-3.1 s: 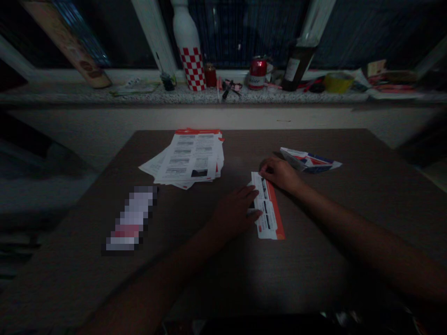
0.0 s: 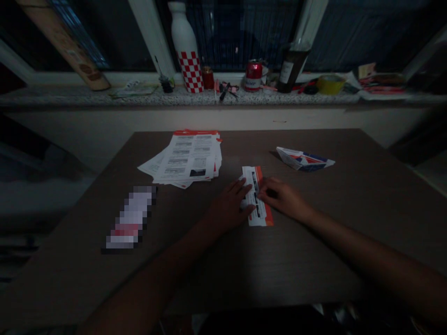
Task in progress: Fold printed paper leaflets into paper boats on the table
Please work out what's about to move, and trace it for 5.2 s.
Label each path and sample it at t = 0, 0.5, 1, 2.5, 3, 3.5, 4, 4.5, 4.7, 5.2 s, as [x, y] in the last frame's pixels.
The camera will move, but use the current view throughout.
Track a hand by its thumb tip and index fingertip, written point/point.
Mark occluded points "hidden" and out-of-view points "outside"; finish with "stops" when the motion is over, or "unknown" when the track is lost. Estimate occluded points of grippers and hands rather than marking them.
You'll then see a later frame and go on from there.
folded white and red leaflet: [256, 196] [257, 197] [256, 197] [256, 192] [254, 189] [258, 183] [257, 194] stops
left hand: [254, 207]/[252, 186] [254, 207]/[251, 186] [252, 206]/[250, 185] [249, 211]/[250, 193] [247, 207]/[251, 194] [237, 190]/[241, 186] [233, 185]/[232, 179] [252, 218]/[262, 209] [256, 227]/[267, 214] [253, 223]/[263, 208]
right hand: [259, 196]/[261, 196] [255, 191]/[258, 190] [261, 218]/[264, 217] [273, 203]/[265, 191] [275, 195]/[267, 193] [287, 184]/[283, 182] [281, 182]/[279, 182] [275, 186]/[272, 180] [275, 187]/[270, 181] [275, 189]/[268, 185]

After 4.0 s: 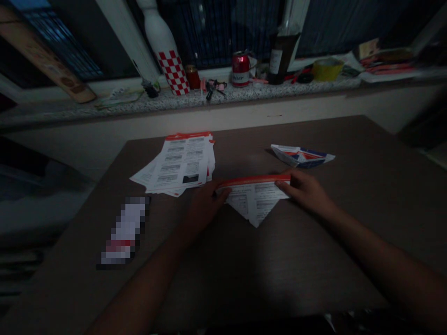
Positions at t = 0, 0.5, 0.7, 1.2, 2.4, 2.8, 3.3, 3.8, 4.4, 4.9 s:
left hand: [228, 189]/[227, 182] [249, 222]/[259, 212] [254, 232]/[265, 217] [251, 227]/[261, 210] [250, 220]/[245, 191] [245, 213]/[245, 194] [241, 206]/[245, 197] [242, 208]/[246, 201] [240, 198]/[243, 192] [239, 200]/[248, 195]
right hand: [278, 183]/[276, 182] [273, 186]/[269, 179] [273, 187]/[267, 181] [274, 189]/[266, 185] [266, 204]/[254, 192] [266, 206]/[255, 197] [265, 206]/[258, 199] [267, 199]/[265, 199] [264, 190]/[264, 188] [263, 190]/[262, 187]

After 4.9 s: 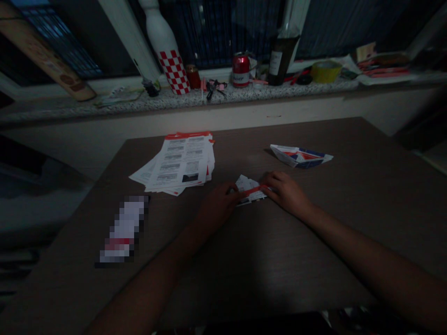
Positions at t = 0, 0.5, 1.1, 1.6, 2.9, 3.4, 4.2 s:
folded white and red leaflet: [249, 191] [249, 194] [253, 202] [255, 205] [259, 208] stops
left hand: [238, 199]/[247, 195] [245, 207]/[248, 197] [252, 219]/[259, 199] [255, 222]/[262, 202] [264, 229]/[263, 197] [265, 229]/[263, 197] [257, 215]/[260, 195]
right hand: [262, 189]/[261, 187] [264, 189]/[257, 179] stops

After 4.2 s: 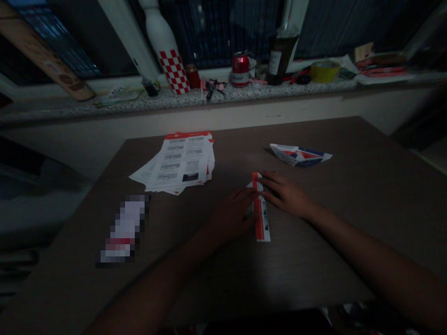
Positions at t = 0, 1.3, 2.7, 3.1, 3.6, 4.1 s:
right hand: [262, 194]/[254, 180] [258, 220]/[252, 185] [256, 198]/[248, 181] stops

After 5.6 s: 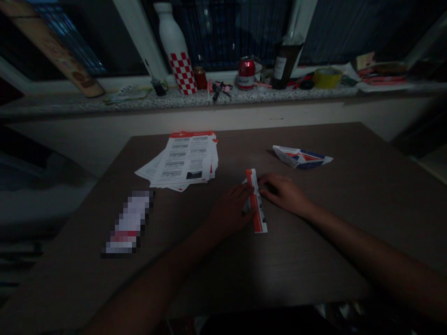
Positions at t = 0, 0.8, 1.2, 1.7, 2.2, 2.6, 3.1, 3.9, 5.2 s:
right hand: [260, 192]/[257, 185] [260, 190]/[261, 191] [258, 175]/[258, 176] [256, 165]/[256, 168] [256, 178]/[257, 178] [257, 184]/[257, 182] [259, 196]/[259, 194] [265, 222]/[265, 221] [272, 243]/[254, 227]

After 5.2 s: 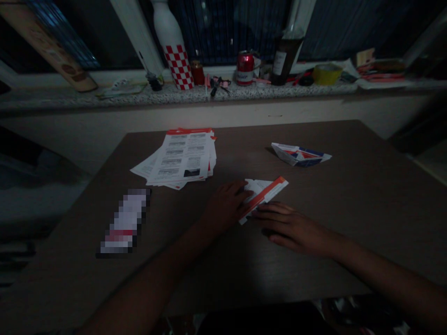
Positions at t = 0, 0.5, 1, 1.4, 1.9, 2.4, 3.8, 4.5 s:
folded white and red leaflet: [261, 195] [254, 189] [255, 189] [255, 189] [254, 190] [257, 182] [246, 187] [250, 189]
left hand: [251, 206]/[253, 193] [239, 199]/[250, 193] [249, 205]/[253, 197] [248, 203]/[253, 198] [247, 200]/[248, 198] [243, 193]/[246, 192] [228, 188]/[235, 186] [231, 188]/[234, 181]
right hand: [271, 240]/[253, 225] [274, 204]/[262, 197] [268, 203]/[260, 195] [268, 200]/[262, 196] [269, 201]/[264, 192] [257, 204]/[250, 191] [262, 196]/[255, 191] [267, 190]/[260, 189]

